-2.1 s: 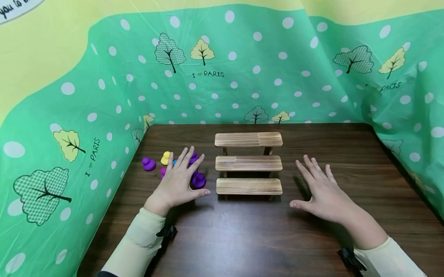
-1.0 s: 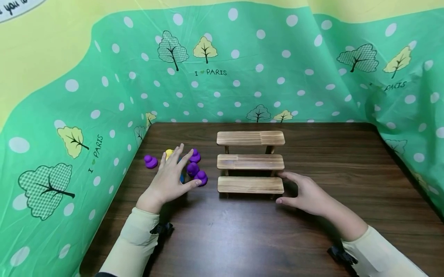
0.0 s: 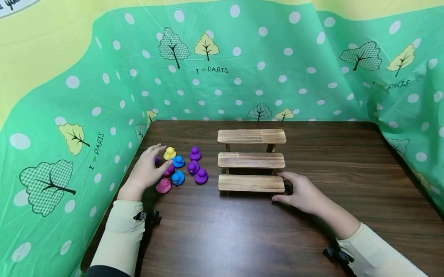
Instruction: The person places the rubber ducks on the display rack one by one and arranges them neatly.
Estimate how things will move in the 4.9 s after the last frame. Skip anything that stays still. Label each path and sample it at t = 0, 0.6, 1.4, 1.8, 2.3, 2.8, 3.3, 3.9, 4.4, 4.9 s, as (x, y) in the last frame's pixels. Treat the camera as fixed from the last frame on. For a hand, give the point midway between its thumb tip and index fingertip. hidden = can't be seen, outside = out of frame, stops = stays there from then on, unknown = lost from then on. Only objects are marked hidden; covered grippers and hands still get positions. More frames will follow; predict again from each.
yellow rubber duck: (170, 154) (170, 153) (172, 153) (171, 152) (171, 152) (185, 137) (217, 127) (254, 130) (269, 132) (271, 132)
left hand: (174, 155) (176, 149) (178, 152) (176, 150) (178, 150) (192, 135) (225, 126) (266, 127) (281, 129) (284, 130)

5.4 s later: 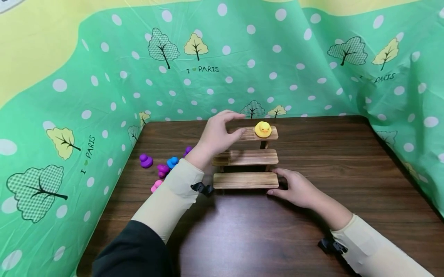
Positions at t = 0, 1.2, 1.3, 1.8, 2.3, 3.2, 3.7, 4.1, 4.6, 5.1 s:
purple rubber duck: (146, 161) (146, 161) (148, 160) (156, 160) (159, 159) (159, 150) (182, 133) (202, 127) (222, 126) (239, 130)
left hand: (253, 122) (152, 153) (154, 154) (164, 156) (165, 157) (166, 148) (188, 131) (208, 124) (230, 124) (247, 127)

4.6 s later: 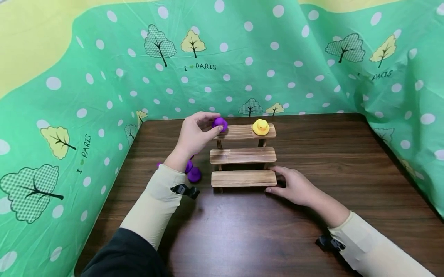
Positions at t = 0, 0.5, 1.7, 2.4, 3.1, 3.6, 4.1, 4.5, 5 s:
purple rubber duck: (220, 125) (236, 128) stops
left hand: (228, 122) (245, 125) (243, 124) (199, 128) (193, 150) stops

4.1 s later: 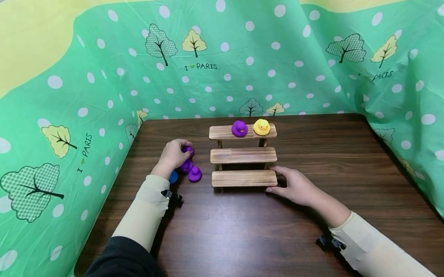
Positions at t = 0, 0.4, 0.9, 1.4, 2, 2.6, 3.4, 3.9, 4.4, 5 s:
purple rubber duck: (188, 152) (188, 152) (188, 151) (187, 149) (193, 134) (202, 126) (218, 129) stops
left hand: (198, 149) (198, 150) (197, 150) (195, 146) (200, 132) (209, 124) (227, 126) (229, 127) (229, 126) (211, 129)

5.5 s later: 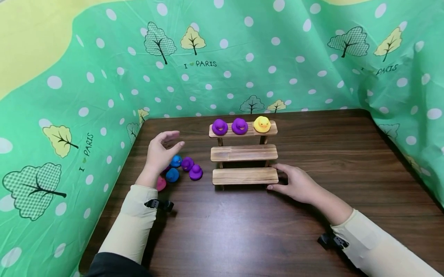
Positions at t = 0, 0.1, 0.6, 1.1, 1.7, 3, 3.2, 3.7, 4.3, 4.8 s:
blue rubber duck: (176, 162) (176, 162) (176, 162) (175, 160) (174, 159) (192, 147) (196, 147) (211, 152) (231, 152) (245, 150)
left hand: (187, 138) (186, 141) (182, 150) (184, 159) (182, 157) (199, 146) (203, 147) (218, 151) (238, 151) (253, 149)

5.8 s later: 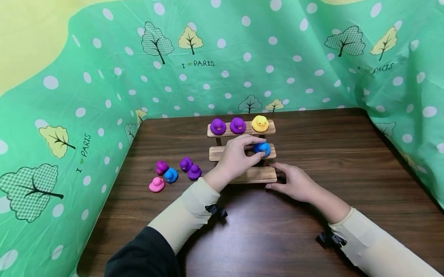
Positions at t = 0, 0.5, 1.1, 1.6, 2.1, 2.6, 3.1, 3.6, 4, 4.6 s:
left hand: (272, 147) (274, 148) (273, 148) (263, 151) (243, 154) (213, 151) (177, 144) (165, 157) (171, 162) (170, 158)

